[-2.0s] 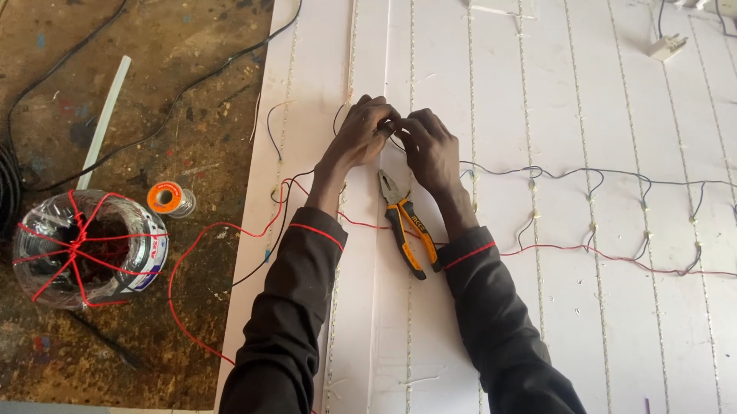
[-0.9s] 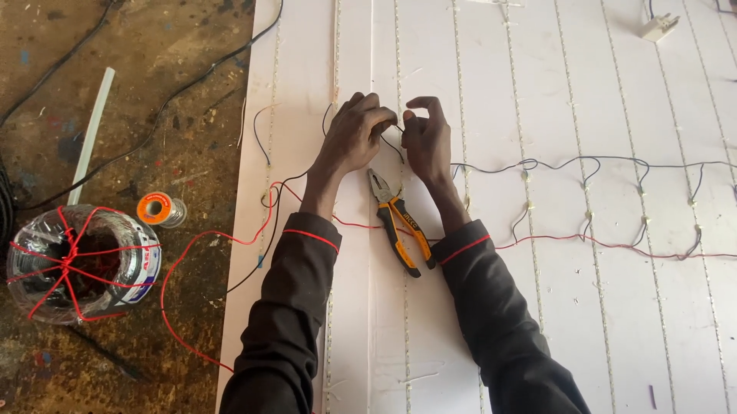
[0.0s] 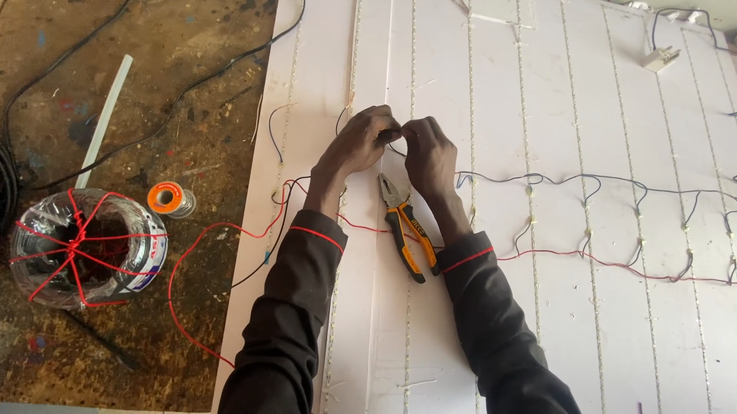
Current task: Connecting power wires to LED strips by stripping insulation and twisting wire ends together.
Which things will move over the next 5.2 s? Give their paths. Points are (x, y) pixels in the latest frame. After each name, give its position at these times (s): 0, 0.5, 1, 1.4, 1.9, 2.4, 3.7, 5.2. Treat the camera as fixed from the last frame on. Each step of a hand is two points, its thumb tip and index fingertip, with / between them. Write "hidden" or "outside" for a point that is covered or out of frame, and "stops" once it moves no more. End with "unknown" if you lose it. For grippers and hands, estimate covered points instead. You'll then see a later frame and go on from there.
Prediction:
right hand: (406, 128)/(404, 132) (407, 127)/(405, 130) (411, 127)/(412, 125) (410, 128)/(404, 125) (409, 136)/(399, 136) (406, 129)/(404, 121) (409, 129)/(401, 125) (407, 134)/(415, 120)

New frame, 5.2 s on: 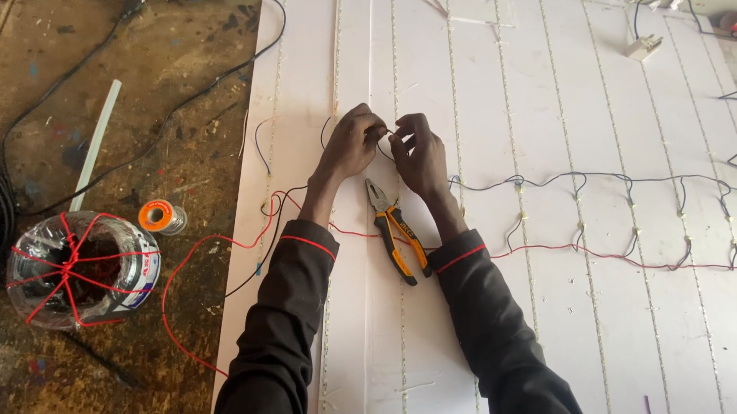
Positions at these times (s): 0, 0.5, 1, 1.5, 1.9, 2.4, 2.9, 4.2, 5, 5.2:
long thin black wire: (461, 185) (462, 184) (474, 188) (463, 167) (464, 166) (482, 180) (472, 163) (461, 160) stops
left hand: (385, 130)/(384, 135) (387, 132)/(388, 137) (383, 124)/(383, 126) (373, 121)/(372, 127) (360, 138)/(368, 142) (360, 143)/(367, 146) (360, 137)/(366, 139) (357, 141)/(359, 145) (343, 142)/(340, 147) (315, 141)/(316, 144)
right hand: (393, 138)/(399, 123) (395, 134)/(393, 132) (395, 136)/(386, 133) (404, 134)/(389, 125) (400, 141)/(392, 141) (423, 151)/(412, 140) (419, 148)/(407, 143) (412, 171)/(409, 148) (394, 168)/(391, 138) (394, 174)/(393, 141)

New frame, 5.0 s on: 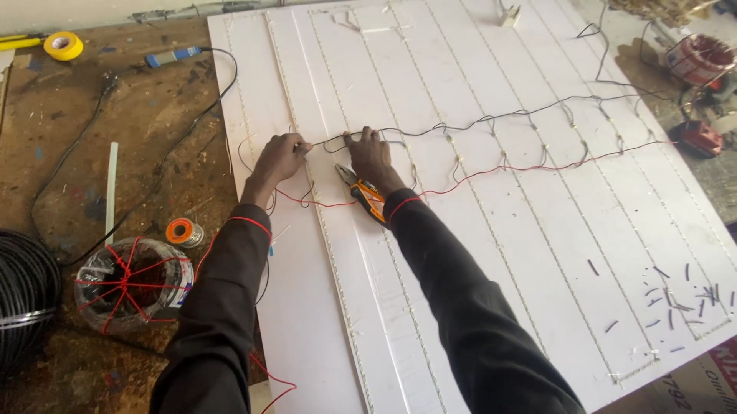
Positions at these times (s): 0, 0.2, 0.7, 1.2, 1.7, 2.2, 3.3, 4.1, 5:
orange and black pliers: (362, 191) (362, 191) (362, 191) (362, 191) (362, 191) (362, 191) (362, 191) (351, 186) (298, 167)
long thin black wire: (401, 131) (402, 134) (380, 133) (387, 133) (394, 135) (404, 135) (401, 138) (384, 133) (375, 127)
left hand: (308, 144)/(307, 150) (287, 148)/(288, 152) (265, 161)/(265, 162) (261, 164)/(266, 155) (251, 169)/(263, 155) (254, 164)/(260, 156) (258, 162)/(256, 163) (268, 138)/(247, 125) (265, 128)/(264, 132)
right hand: (354, 157)/(345, 134) (356, 161)/(347, 136) (395, 144)/(379, 126) (416, 138)/(398, 134) (419, 133)/(410, 130) (454, 138)/(452, 119) (462, 147)/(452, 128) (348, 217)/(351, 181) (293, 171)/(290, 163)

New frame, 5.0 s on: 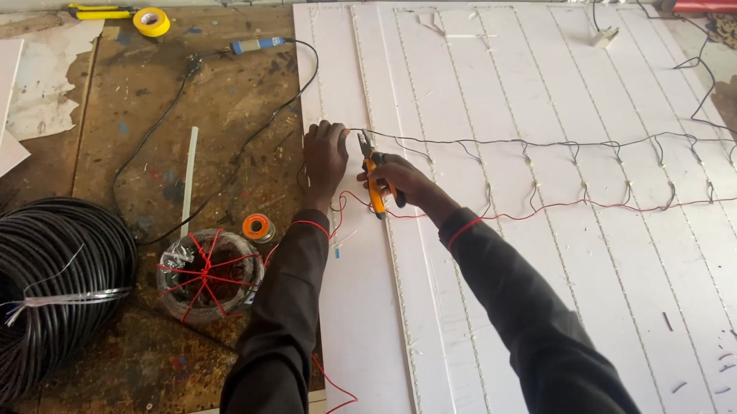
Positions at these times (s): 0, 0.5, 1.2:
orange and black pliers: (374, 173) (360, 159) (390, 168)
left hand: (348, 129)/(344, 132) (363, 142)/(344, 135) (338, 132)/(341, 131)
right hand: (369, 176)/(364, 166) (348, 160)/(350, 150) (385, 161)/(381, 156)

